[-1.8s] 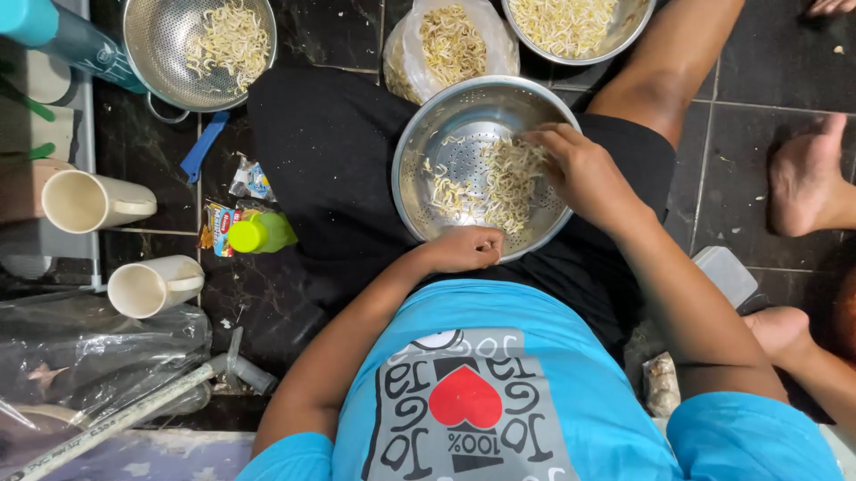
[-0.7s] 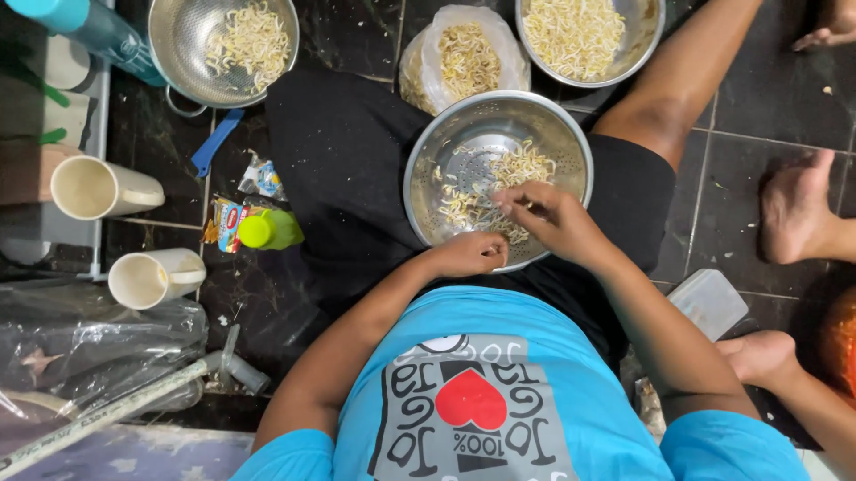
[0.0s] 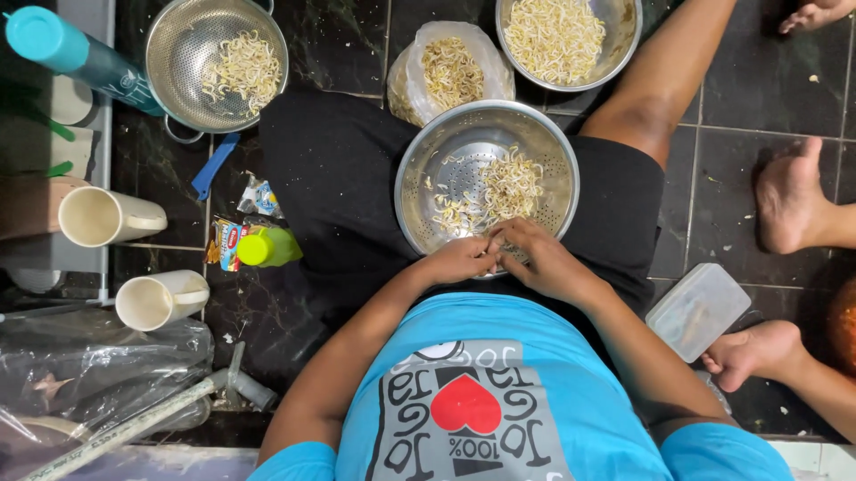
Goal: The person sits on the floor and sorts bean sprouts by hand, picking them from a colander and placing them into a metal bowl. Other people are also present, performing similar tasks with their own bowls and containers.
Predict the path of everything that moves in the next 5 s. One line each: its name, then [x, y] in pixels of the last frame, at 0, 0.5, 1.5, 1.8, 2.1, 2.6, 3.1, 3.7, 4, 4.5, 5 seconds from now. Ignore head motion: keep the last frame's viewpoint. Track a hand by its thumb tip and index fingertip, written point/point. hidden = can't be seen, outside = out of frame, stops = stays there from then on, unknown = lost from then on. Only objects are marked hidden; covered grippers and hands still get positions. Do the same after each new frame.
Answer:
left hand: [497, 259]/[494, 271] [493, 253]/[496, 266] [485, 249]/[496, 254] [488, 253]/[497, 260] [492, 258]/[493, 266] [493, 264]/[492, 269] [494, 262]/[493, 264] [496, 258]/[497, 253] [493, 251]/[494, 256] [490, 247]/[501, 242] [495, 249]/[494, 243]
right hand: [493, 256]/[492, 248] [494, 254]/[500, 250] [492, 252]/[490, 244] [491, 249]/[493, 247] [516, 222]/[517, 217] [514, 166]/[504, 160] [499, 211]/[501, 198] [489, 242]/[489, 232] [485, 244]/[493, 238] [485, 244]/[494, 241] [490, 239]/[498, 237]

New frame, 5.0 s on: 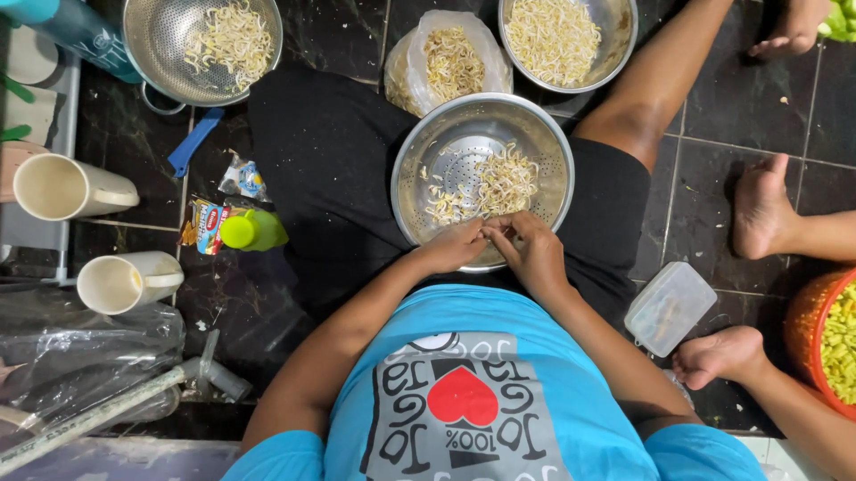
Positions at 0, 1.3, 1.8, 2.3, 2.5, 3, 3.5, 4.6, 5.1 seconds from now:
left hand: [488, 242]/[487, 236] [493, 253]/[488, 234] [495, 246]/[489, 247] [495, 233]/[489, 238] [489, 238]/[493, 234] [493, 239]/[487, 252] [491, 238]/[487, 246] [505, 253]/[510, 214] [489, 261]/[485, 257]
right hand: [487, 232]/[494, 230] [489, 230]/[491, 222] [477, 238]/[482, 221] [484, 240]/[488, 234] [489, 242]/[488, 233] [485, 239]/[488, 233] [497, 217]/[494, 211] [496, 230]/[493, 236] [630, 36]/[628, 31]

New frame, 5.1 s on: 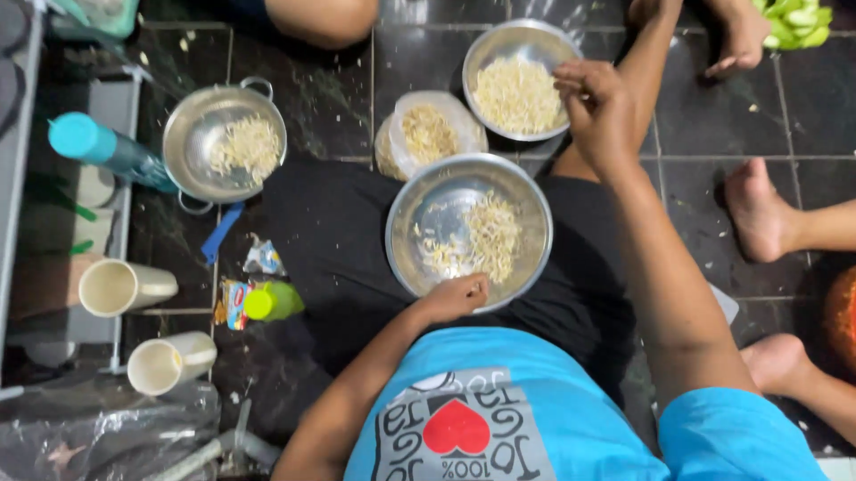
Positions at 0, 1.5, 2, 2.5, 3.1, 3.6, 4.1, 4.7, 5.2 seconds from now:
left hand: [488, 299]/[485, 297] [487, 290]/[487, 288] [487, 287]/[487, 287] [483, 287]/[485, 298] [482, 284]/[487, 290] [487, 285]/[485, 301] [489, 279]/[491, 299] [486, 293]/[490, 294] [487, 294]/[489, 303]
right hand: [562, 90]/[557, 88] [497, 267]/[487, 243] [486, 269]/[476, 245] [472, 276]/[472, 265] [480, 285]/[478, 276] [474, 284]/[469, 273] [483, 265]/[488, 257] [520, 223]/[511, 216] [493, 234]/[485, 229]

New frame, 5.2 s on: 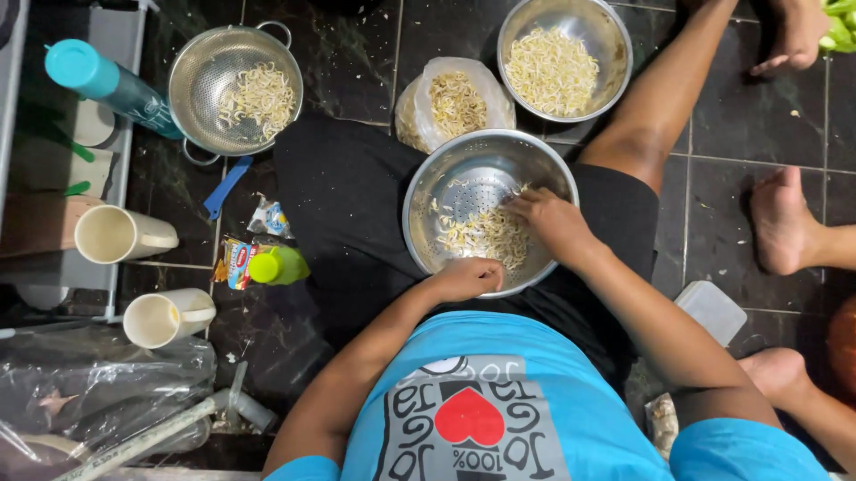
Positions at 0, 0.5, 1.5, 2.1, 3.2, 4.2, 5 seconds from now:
left hand: [499, 280]/[500, 289] [496, 275]/[500, 278] [500, 274]/[494, 285] [497, 282]/[502, 278] [486, 273]/[476, 287] [502, 279]/[506, 279] [505, 281]/[501, 285]
right hand: [512, 219]/[503, 212] [516, 239]/[513, 234] [506, 271]/[508, 268] [521, 247]/[524, 247] [515, 258]/[508, 255] [562, 204]/[556, 200] [503, 245]/[499, 214]

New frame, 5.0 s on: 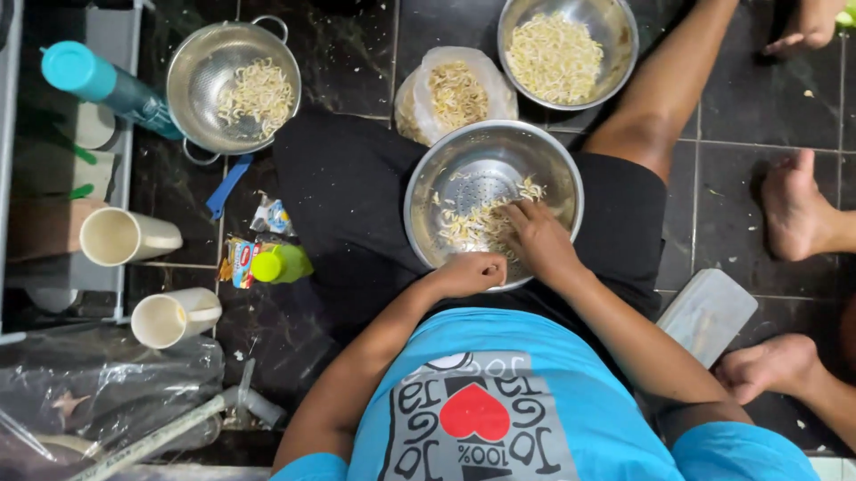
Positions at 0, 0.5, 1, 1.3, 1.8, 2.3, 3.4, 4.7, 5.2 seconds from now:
round perforated steel colander without handles: [494, 206] [494, 206] [494, 206] [494, 206] [494, 206] [494, 206] [494, 206] [494, 206] [511, 219]
left hand: [506, 277]/[502, 281] [500, 270]/[504, 267] [499, 266]/[502, 268] [502, 270]/[507, 256] [500, 271]/[494, 275] [502, 270]/[509, 269] [499, 261]/[505, 256] [504, 265]/[501, 268] [515, 273]/[511, 279]
right hand: [504, 241]/[499, 210] [509, 230]/[516, 223] [511, 245]/[506, 232] [497, 256]/[498, 246] [500, 263]/[497, 260] [520, 208]/[516, 199] [499, 256]/[499, 248] [498, 264]/[506, 263] [557, 243]/[552, 225]

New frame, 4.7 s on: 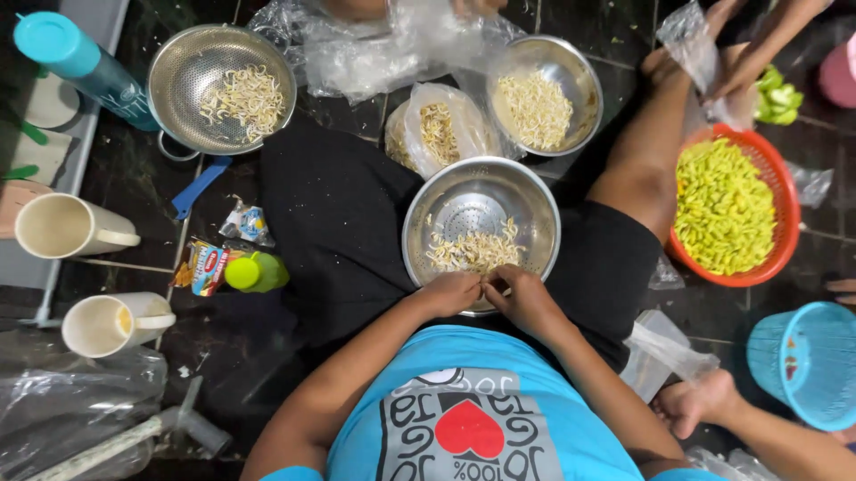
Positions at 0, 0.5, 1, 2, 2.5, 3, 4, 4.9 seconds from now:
round perforated steel colander without handles: [481, 235] [492, 246] [485, 266] [458, 241] [450, 239] [469, 246] [460, 247] [478, 252]
long narrow clear plastic bag: [665, 271] [665, 271] [665, 271] [665, 271] [757, 86] hidden hidden hidden
left hand: [482, 290]/[478, 293] [491, 299]/[486, 304] [463, 318]/[472, 309] [439, 275]/[434, 287] [433, 273]/[429, 287] [455, 283]/[457, 293] [457, 294]/[438, 306] [444, 294]/[454, 295]
right hand: [480, 288]/[487, 287] [549, 268]/[545, 251] [716, 360]/[726, 350] [641, 264]/[651, 258] [628, 117]/[633, 101] [662, 154]/[665, 142] [636, 205]/[619, 216] [511, 205]/[509, 209]

